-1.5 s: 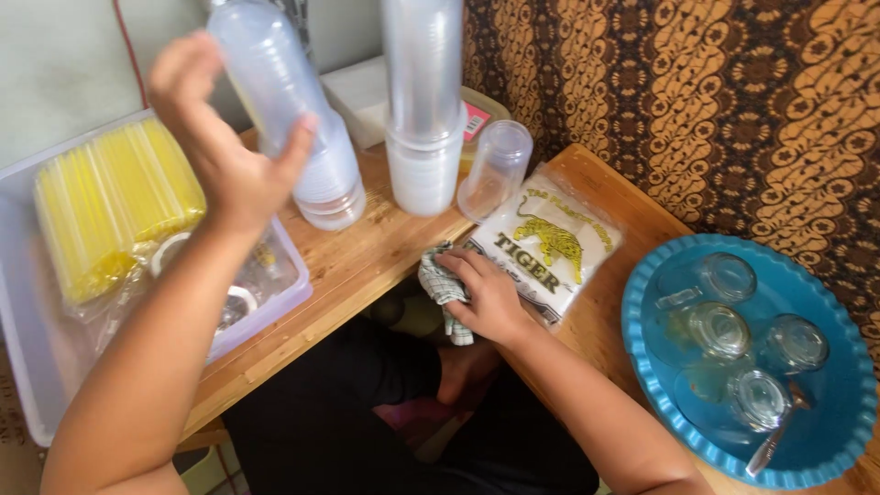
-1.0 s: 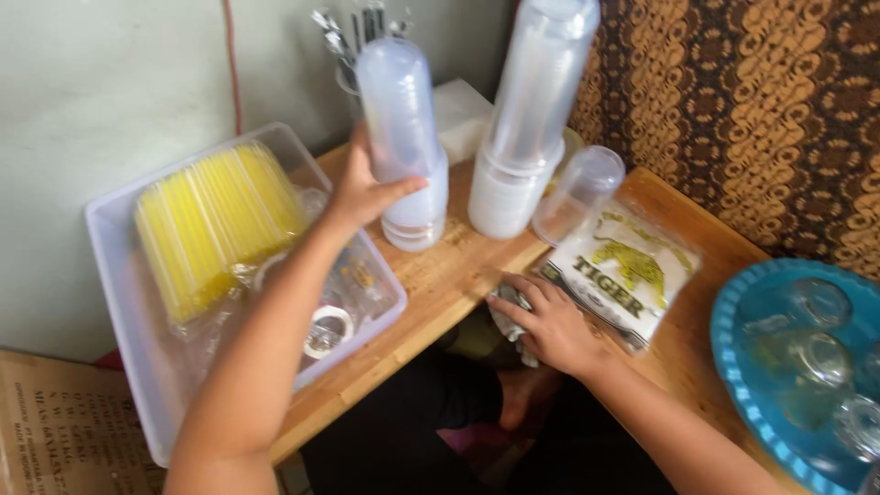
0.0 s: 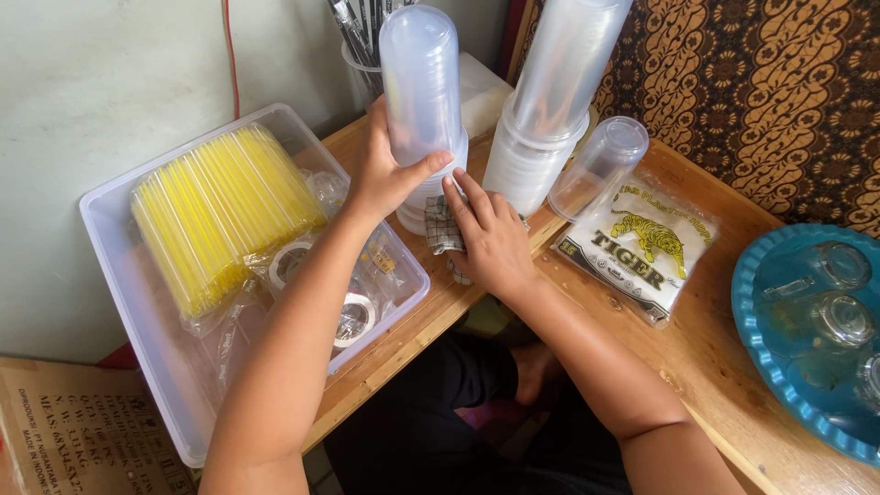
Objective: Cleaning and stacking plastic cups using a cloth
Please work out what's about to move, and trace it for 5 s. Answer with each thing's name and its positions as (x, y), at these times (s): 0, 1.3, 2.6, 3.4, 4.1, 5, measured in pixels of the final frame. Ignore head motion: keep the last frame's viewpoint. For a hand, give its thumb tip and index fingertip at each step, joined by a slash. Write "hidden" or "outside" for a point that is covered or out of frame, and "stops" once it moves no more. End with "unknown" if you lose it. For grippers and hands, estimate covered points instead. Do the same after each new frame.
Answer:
green checkered cloth: (444, 228) (439, 218) (548, 325) (537, 303) (538, 307) (531, 306)
clear plastic cup: (421, 83) (281, 31) (535, 271) (530, 259) (559, 273) (532, 275)
left hand: (454, 156)/(401, 88) (360, 77)/(317, 44) (561, 314)/(534, 270) (553, 303)/(536, 264) (568, 319)/(558, 265) (524, 264)/(534, 252)
right hand: (454, 246)/(446, 180) (438, 239)/(440, 165) (554, 320)/(538, 305) (553, 307)/(538, 291) (524, 370)/(555, 292) (524, 358)/(529, 277)

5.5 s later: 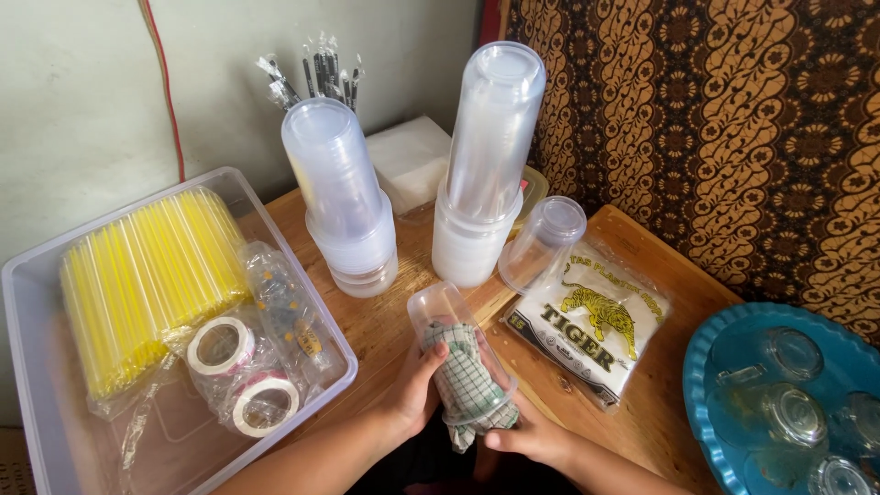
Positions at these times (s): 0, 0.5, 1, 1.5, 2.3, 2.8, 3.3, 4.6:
green checkered cloth: (467, 382) (470, 391) (462, 404) (484, 367) (481, 353) (489, 367) (475, 366) (491, 412)
clear plastic cup: (461, 355) (457, 365) (468, 380) (480, 350) (480, 340) (471, 337) (455, 325) (467, 352)
left hand: (441, 348)/(456, 325) (427, 349)/(463, 325) (461, 374)/(467, 344) (478, 382)/(467, 331) (492, 391)/(464, 315) (489, 381)/(465, 317) (486, 374)/(451, 315) (476, 395)/(477, 340)
right hand: (487, 440)/(476, 347) (503, 431)/(474, 346) (467, 396)/(483, 351) (504, 406)/(484, 341) (475, 409)/(497, 328) (514, 370)/(487, 339) (466, 412)/(479, 356) (522, 407)/(462, 402)

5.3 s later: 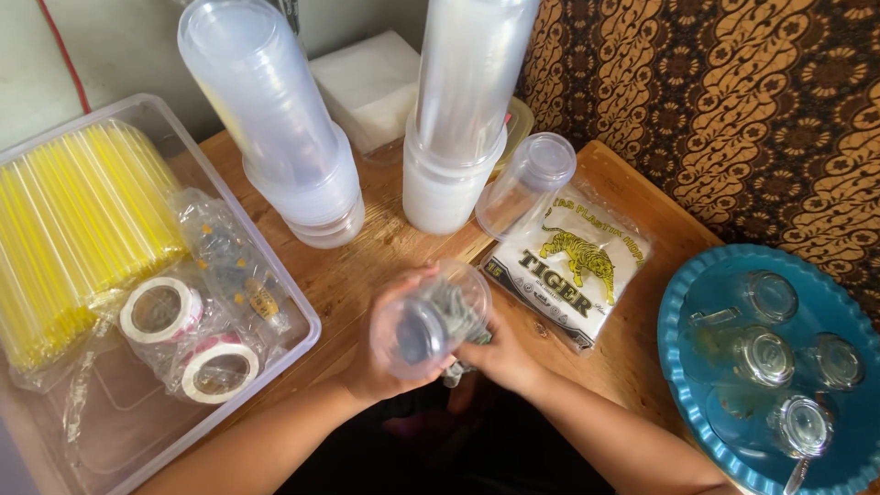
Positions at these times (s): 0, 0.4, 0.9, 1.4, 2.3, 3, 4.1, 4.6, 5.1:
green checkered cloth: (457, 325) (463, 323) (502, 321) (483, 329) (478, 300) (470, 298) (464, 300) (458, 317) (462, 314)
clear plastic cup: (429, 319) (409, 305) (407, 287) (409, 286) (422, 301) (422, 300) (408, 287) (495, 264) (607, 152)
left hand: (460, 360)/(419, 278) (444, 340)/(385, 267) (442, 315)/(416, 270) (448, 322)/(445, 289) (452, 347)/(412, 322) (458, 339)/(420, 307) (444, 306)/(413, 263) (539, 313)/(477, 206) (661, 146)/(624, 75)
right hand: (443, 347)/(447, 303) (450, 325)/(461, 285) (479, 348)/(516, 325) (471, 361)/(467, 345) (468, 318)/(486, 271) (459, 322)/(472, 281) (457, 325)/(472, 281) (458, 323)/(472, 275) (461, 330)/(473, 285)

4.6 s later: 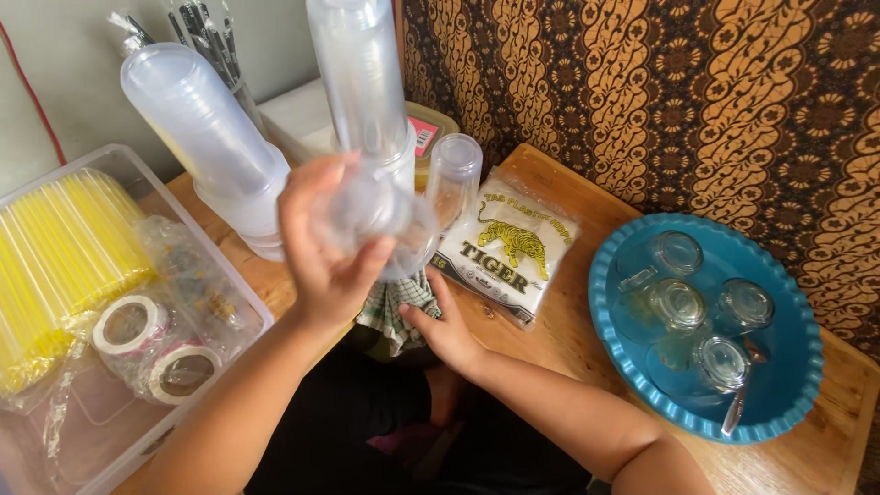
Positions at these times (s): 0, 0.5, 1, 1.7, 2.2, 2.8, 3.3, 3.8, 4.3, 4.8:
clear plastic cup: (375, 223) (472, 136) (469, 166) (468, 169) (469, 170) (469, 176) (467, 182) (458, 179) stops
left hand: (391, 243)/(334, 168) (510, 124)/(472, 75) (515, 142)/(489, 95) (509, 137)/(497, 116) (504, 131)/(492, 113) (503, 143)/(490, 123) (497, 155)/(487, 134) (463, 145)/(455, 119) (274, 196)/(193, 145) (270, 191)/(189, 143)
right hand: (398, 309)/(409, 267) (402, 315)/(411, 276) (398, 324)/(407, 283) (398, 326)/(406, 284) (397, 327)/(404, 285) (397, 327)/(405, 286) (398, 330)/(403, 287) stops

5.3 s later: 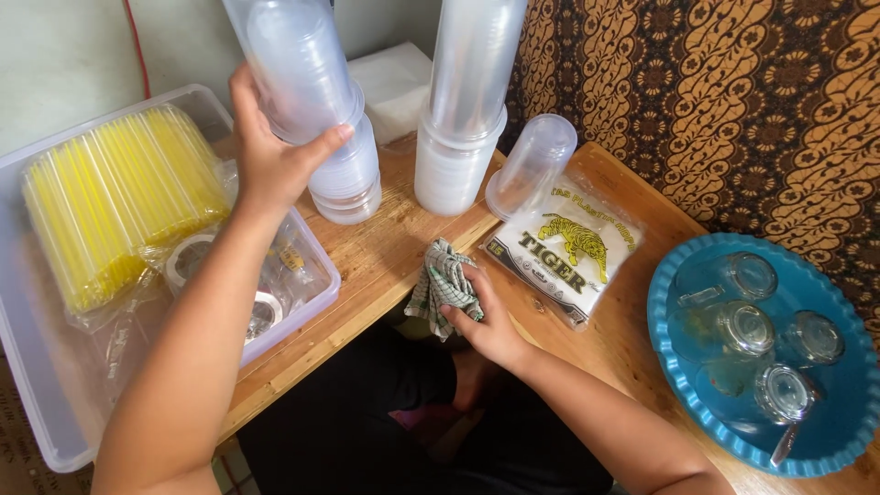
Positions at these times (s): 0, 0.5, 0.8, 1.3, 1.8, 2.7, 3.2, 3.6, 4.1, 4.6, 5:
green checkered cloth: (445, 286) (445, 285) (448, 286) (449, 304) (461, 324) (455, 294) (445, 291) (448, 324) (440, 297) (425, 273) (433, 294)
clear plastic cup: (291, 62) (169, 19) (318, 165) (454, 264) (447, 269) (438, 264) (441, 256) (448, 266) (443, 269) stops
left hand: (346, 127)/(263, 56) (259, 63)/outside (413, 270)/(333, 168) (469, 339)/(445, 253) (457, 332)/(442, 265) (457, 319)/(457, 273) (454, 311)/(476, 279) (468, 308)/(481, 284) (442, 305)/(439, 244) (448, 301)/(450, 269) (452, 305)/(455, 267)
right hand: (445, 307)/(452, 268) (446, 307)/(453, 268) (448, 310)/(456, 271) (449, 336)/(447, 295) (492, 324)/(468, 316) (472, 303)/(452, 279) (456, 281)/(447, 273) (470, 341)/(470, 316) (480, 363)/(453, 307) (435, 317)/(443, 292) (460, 335)/(453, 283)

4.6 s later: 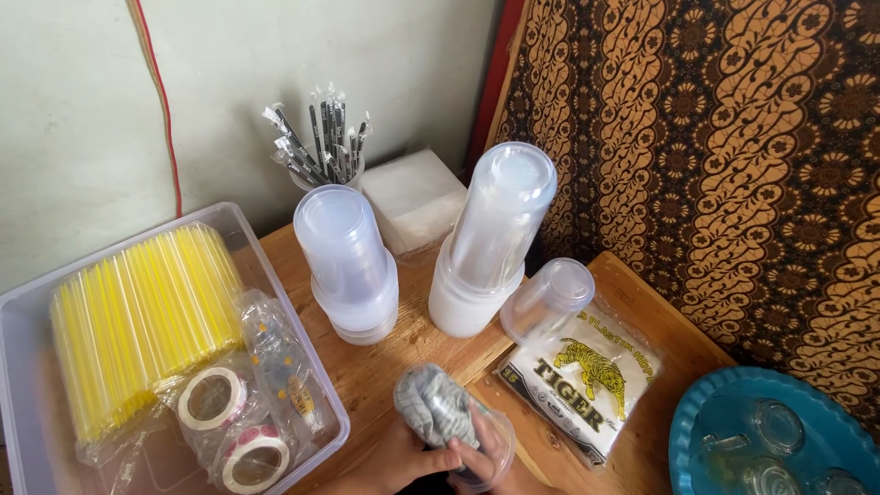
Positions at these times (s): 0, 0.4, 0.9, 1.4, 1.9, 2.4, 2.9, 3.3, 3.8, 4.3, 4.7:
green checkered cloth: (436, 408) (443, 417) (445, 405) (452, 403) (462, 399) (449, 414) (461, 397) (466, 422) (452, 426) (461, 437) (459, 430)
clear plastic cup: (452, 425) (452, 423) (461, 418) (447, 412) (462, 394) (452, 413) (464, 399) (456, 396) (451, 413) (633, 311) (596, 278)
left hand: (459, 457)/(462, 410) (463, 465)/(467, 408) (466, 472)/(461, 398) (466, 460)/(462, 400) (463, 465)/(439, 377) (467, 471)/(454, 402) (464, 456)/(435, 374) (460, 461)/(426, 376) (473, 471)/(415, 396) (616, 359)/(597, 290) (584, 330)/(564, 267)
right hand: (445, 455)/(453, 438) (469, 468)/(463, 402) (459, 467)/(469, 419) unknown

